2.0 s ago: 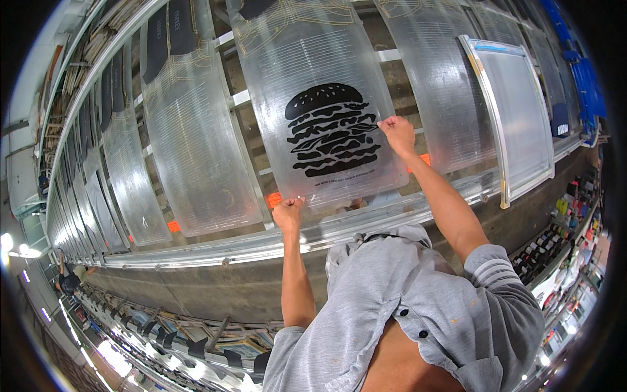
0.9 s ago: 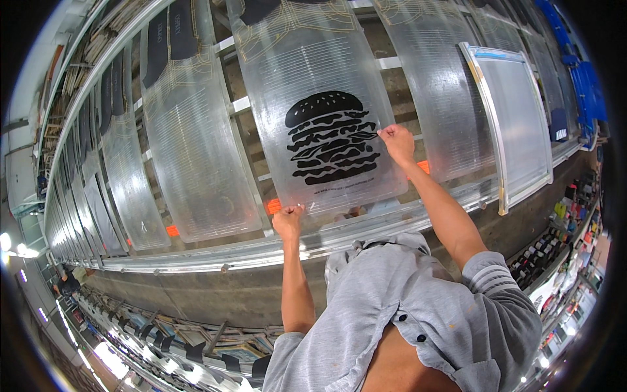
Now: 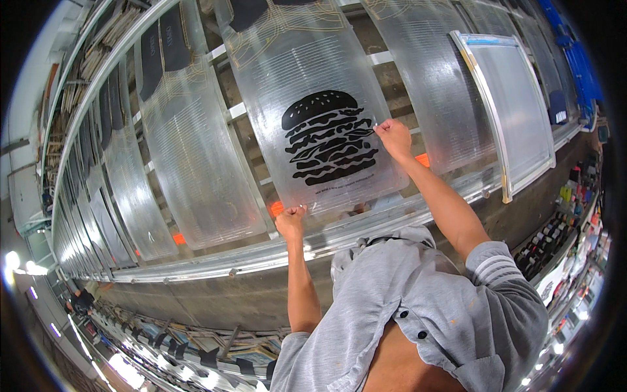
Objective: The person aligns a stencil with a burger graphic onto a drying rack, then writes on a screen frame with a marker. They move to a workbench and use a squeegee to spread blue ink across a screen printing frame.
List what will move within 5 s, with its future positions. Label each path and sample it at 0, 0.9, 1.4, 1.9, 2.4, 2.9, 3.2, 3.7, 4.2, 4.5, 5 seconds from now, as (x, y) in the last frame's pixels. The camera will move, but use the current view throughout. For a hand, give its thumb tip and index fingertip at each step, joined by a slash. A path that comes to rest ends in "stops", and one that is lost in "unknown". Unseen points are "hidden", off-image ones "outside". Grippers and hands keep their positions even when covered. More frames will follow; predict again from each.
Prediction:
aluminium screen printing frame: (509, 113) (509, 113) (512, 103) (491, 95) (321, 130) (329, 133) stops
left hand: (302, 206)/(298, 211) (298, 201)/(287, 205) (491, 157)/(485, 145) (442, 176)/(442, 132) (283, 208)/(271, 202) (284, 203)/(267, 198) (282, 203)/(266, 197) (280, 202)/(264, 197) stops
right hand: (376, 128)/(382, 130) (473, 147)/(479, 146) (517, 168)/(510, 165) (547, 177)/(541, 172) (416, 154)/(422, 150) (415, 162)/(426, 152) stops

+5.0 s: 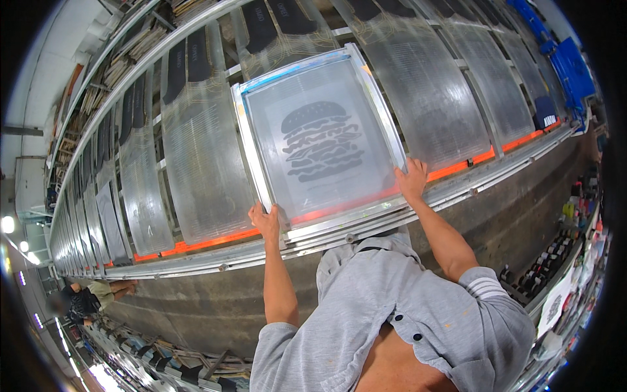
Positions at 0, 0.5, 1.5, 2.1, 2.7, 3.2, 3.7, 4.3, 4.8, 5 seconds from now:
aluminium screen printing frame: (319, 140) (321, 140) (322, 140) (321, 133) (308, 166) stops
black and grey marker pen: hidden hidden hidden hidden hidden hidden hidden (356, 215) (358, 151) (348, 183)
left hand: (275, 206)/(259, 201) (275, 206)/(259, 201) (275, 206)/(259, 201) (272, 200)/(254, 193) (384, 242)/(382, 224) (358, 306)/(352, 294) (357, 307)/(348, 300) (326, 231)/(329, 228) (366, 231)/(371, 235) (326, 232)/(327, 234)
right hand: (398, 170)/(408, 159) (398, 170)/(408, 160) (398, 169)/(409, 159) (402, 182)/(411, 170) (444, 264)/(441, 261) (442, 269)/(440, 267) (431, 243)/(428, 240) (348, 226)/(343, 228) (352, 160)/(354, 162) (340, 188)/(335, 184)

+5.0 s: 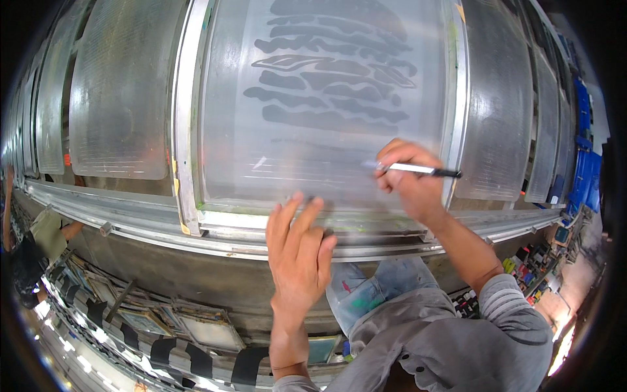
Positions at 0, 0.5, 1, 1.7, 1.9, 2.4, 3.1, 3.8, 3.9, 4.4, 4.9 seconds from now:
black and grey marker pen: (413, 170) (376, 177) (369, 181) (367, 182) (367, 182) (366, 182) (401, 158) outside outside outside outside
left hand: (328, 233)/(325, 234) (330, 211)/(317, 215) (327, 209)/(314, 215) unknown
right hand: (392, 167)/(388, 154) (346, 170)/(357, 164) (342, 169)/(353, 170) (341, 168)/(352, 171) (341, 170)/(351, 171) (339, 170)/(350, 171) (374, 150)/(378, 145) outside outside outside outside

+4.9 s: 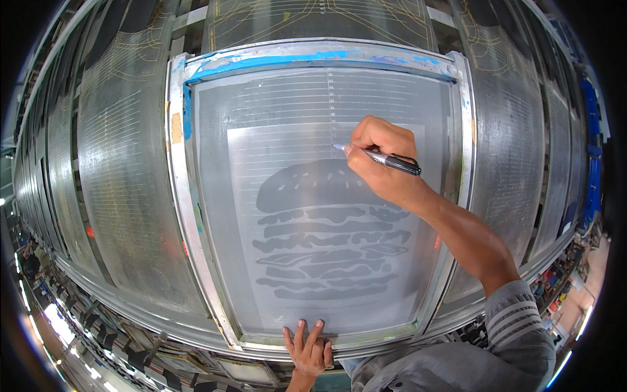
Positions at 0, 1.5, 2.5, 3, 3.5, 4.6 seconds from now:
black and grey marker pen: (379, 158) (420, 326) outside (461, 391) (401, 357) hidden
left hand: (328, 342)/(322, 345) (325, 329)/(322, 325) outside outside (387, 371)/(393, 364) (335, 364)/(334, 363)
right hand: (351, 148)/(369, 155) (408, 324)/(409, 320) outside outside (418, 389)/(414, 379) (407, 328)/(409, 316)

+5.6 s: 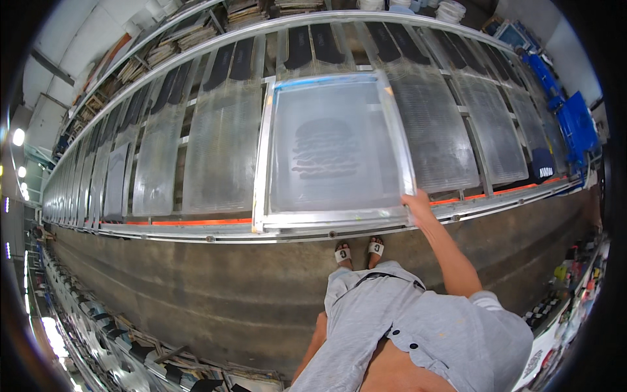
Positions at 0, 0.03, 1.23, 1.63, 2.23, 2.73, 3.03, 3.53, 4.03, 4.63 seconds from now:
clear film with black burger graphic: (324, 151) (324, 151) (324, 152) (448, 182) (570, 229) (573, 310) hidden (544, 347) (548, 344) (548, 344)
aluminium screen printing frame: (333, 150) (336, 152) (504, 315) (501, 320) (450, 325) (453, 312) (465, 308) (480, 307) (505, 294) (566, 264)
left hand: (333, 315)/(330, 316) (332, 314)/(329, 316) (273, 185)/(275, 189) (437, 92)/(435, 92) (583, 207)/(581, 206) unknown
right hand: (405, 200)/(404, 195) (409, 204)/(407, 198) (454, 367)/(451, 368) (461, 366)/(464, 368) (441, 346)/(441, 347) (453, 325)/(450, 327) (471, 317)/(467, 320) (494, 310)/(490, 313) (522, 297)/(519, 300) (562, 280)/(562, 282)

